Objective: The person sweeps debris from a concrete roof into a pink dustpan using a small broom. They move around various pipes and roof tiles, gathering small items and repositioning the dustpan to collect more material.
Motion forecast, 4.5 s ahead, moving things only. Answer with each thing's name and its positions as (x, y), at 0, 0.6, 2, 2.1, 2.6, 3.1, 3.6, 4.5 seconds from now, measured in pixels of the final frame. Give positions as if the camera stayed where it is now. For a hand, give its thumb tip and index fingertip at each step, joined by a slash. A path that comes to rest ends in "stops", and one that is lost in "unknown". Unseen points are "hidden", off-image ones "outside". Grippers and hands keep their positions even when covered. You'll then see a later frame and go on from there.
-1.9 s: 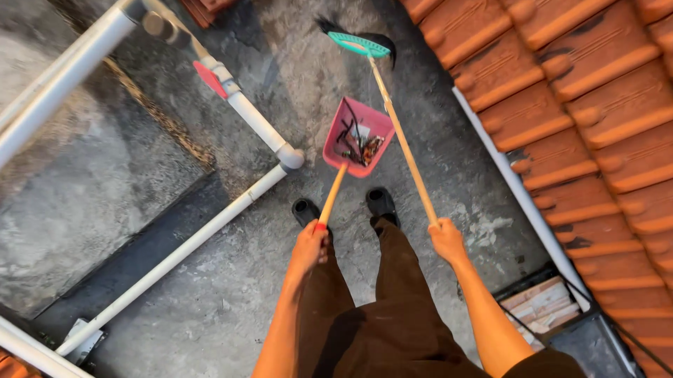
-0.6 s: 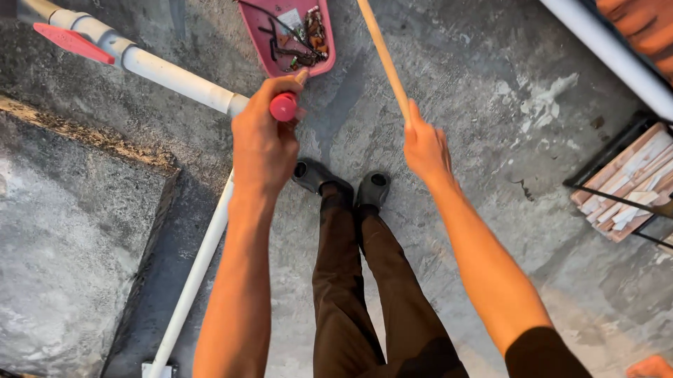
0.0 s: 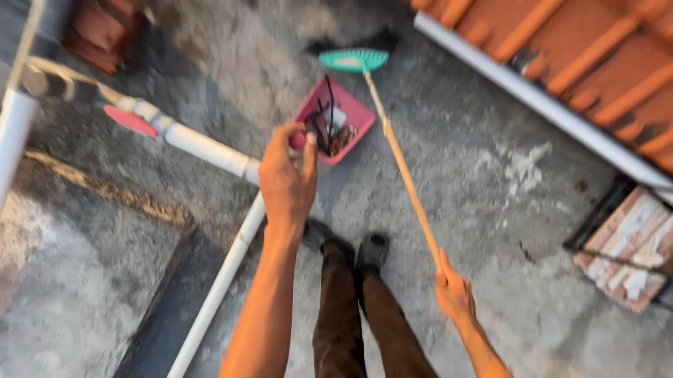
pink dustpan with long handle: (330, 122) (352, 132) (383, 133) (382, 133) (380, 183) (423, 244) (436, 241) (407, 310)
green-headed broom with wooden handle: (393, 142) (388, 101) (442, 149) (433, 126) (461, 222) (524, 187) (572, 208) (569, 272)
left hand: (312, 137)/(301, 128) (327, 141)/(315, 141) (318, 186)/(303, 184) (321, 201)/(315, 207) (328, 278)/(316, 282) (357, 358)/(355, 370) (369, 370)/outside outside
right hand: (440, 270)/(443, 250) (431, 193)/(432, 173) (469, 270)/(473, 251) (459, 236)/(463, 214) (495, 372)/(497, 349) (502, 300)/(511, 281) (553, 340)/(560, 314) (555, 372)/(558, 343)

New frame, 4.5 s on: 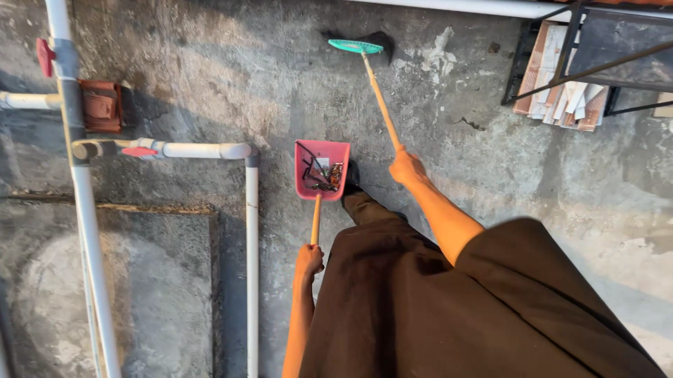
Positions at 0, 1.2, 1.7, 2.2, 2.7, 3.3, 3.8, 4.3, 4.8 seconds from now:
pink dustpan with long handle: (321, 174) (395, 164) (414, 135) (422, 131) (419, 135) (410, 148) (409, 152) (382, 178) (382, 191)
green-headed broom with wooden handle: (380, 100) (485, 143) (500, 81) (551, 55) (505, 99) (517, 97) (533, 86) (458, 130) (464, 119)
left hand: (316, 245)/(319, 248) (391, 238)/(393, 238) (416, 215)/(419, 216) (426, 209)/(429, 212) (425, 214)/(427, 216) (424, 223)/(427, 225) (416, 227)/(419, 231) (402, 242)/(405, 243) (410, 254)/(413, 254)
right hand: (398, 162)/(403, 147) (544, 205)/(536, 196) (531, 147)/(531, 133) (590, 135)/(586, 121) (581, 154)/(571, 147) (568, 158)/(561, 159) (562, 152)/(558, 154) (540, 183)/(533, 173) (522, 167)/(519, 158)

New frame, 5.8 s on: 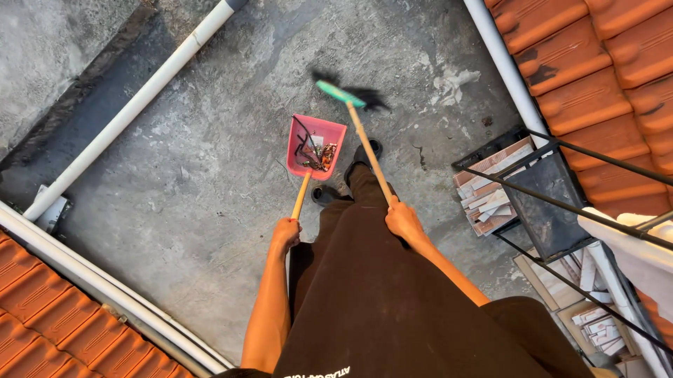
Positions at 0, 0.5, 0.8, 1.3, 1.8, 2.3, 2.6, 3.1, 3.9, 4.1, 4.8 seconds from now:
pink dustpan with long handle: (314, 151) (280, 191) (265, 209) (255, 211) (259, 208) (264, 203) (274, 190) (304, 166) (324, 161) (322, 162) (322, 168)
green-headed broom with wooden handle: (367, 145) (383, 139) (309, 185) (348, 142) (269, 207) (353, 122) (409, 76) (378, 94) (389, 30) (335, 88) (356, 80)
left hand: (296, 220)/(299, 223) (278, 254)/(281, 259) (274, 262)/(276, 265) (269, 267)/(274, 271) (269, 262)/(273, 263) (274, 254)/(277, 258) (284, 250)/(287, 254) (314, 243)/(317, 244) (339, 240)/(342, 241) (338, 239)/(341, 240) (344, 246)/(348, 245)
right hand: (392, 207)/(395, 202) (395, 198)/(402, 197) (344, 230)/(346, 231) (365, 194)/(367, 198) (320, 240)/(315, 237) (409, 196)/(408, 199) (440, 142)/(440, 152) (404, 153)/(414, 141) (411, 85)/(415, 84) (397, 117)/(393, 121) (398, 126)/(402, 127)

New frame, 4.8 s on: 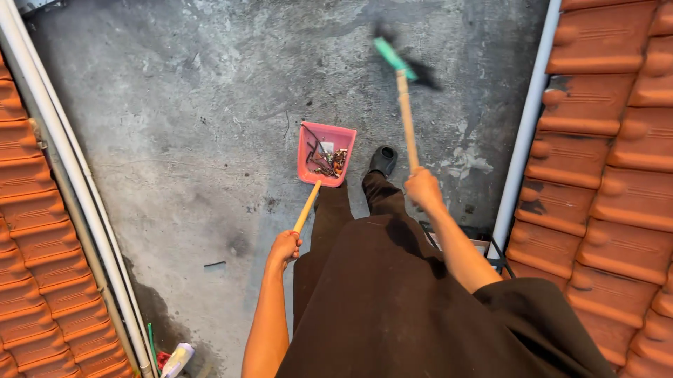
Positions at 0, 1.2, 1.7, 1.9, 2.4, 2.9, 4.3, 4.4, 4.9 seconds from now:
pink dustpan with long handle: (325, 159) (208, 214) (194, 214) (201, 214) (202, 217) (205, 212) (220, 221) (219, 218) (214, 190)
green-headed broom with wooden handle: (406, 113) (212, 168) (253, 162) (206, 166) (134, 170) (185, 129) (181, 184) (189, 177) (252, 111)
left hand: (296, 234)/(299, 236) (216, 262)/(221, 263) (207, 265)/(213, 265) (212, 267)/(218, 268) (224, 268)/(231, 270) (244, 255)/(251, 255) (259, 272)/(266, 269) (257, 270)/(262, 267) (239, 253)/(245, 254)
right hand: (410, 175)/(412, 177) (251, 217)/(250, 216) (272, 206)/(270, 212) (236, 207)/(236, 214) (196, 188)/(190, 176) (230, 103)/(220, 100) (227, 154)/(216, 157) (233, 147)/(223, 150) (322, 111)/(319, 100)

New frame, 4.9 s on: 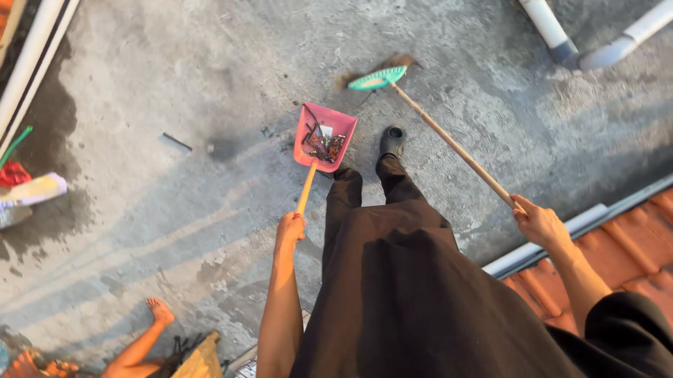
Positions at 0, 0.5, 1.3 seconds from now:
pink dustpan with long handle: (323, 141) (308, 106) (270, 85)
green-headed broom with wooden handle: (442, 133) (462, 109) (326, 122)
left hand: (299, 217)/(303, 221) (277, 148)/(269, 148) (247, 123)/(244, 98)
right hand: (514, 214)/(512, 198) (443, 184)/(449, 182) (336, 213)/(344, 202)

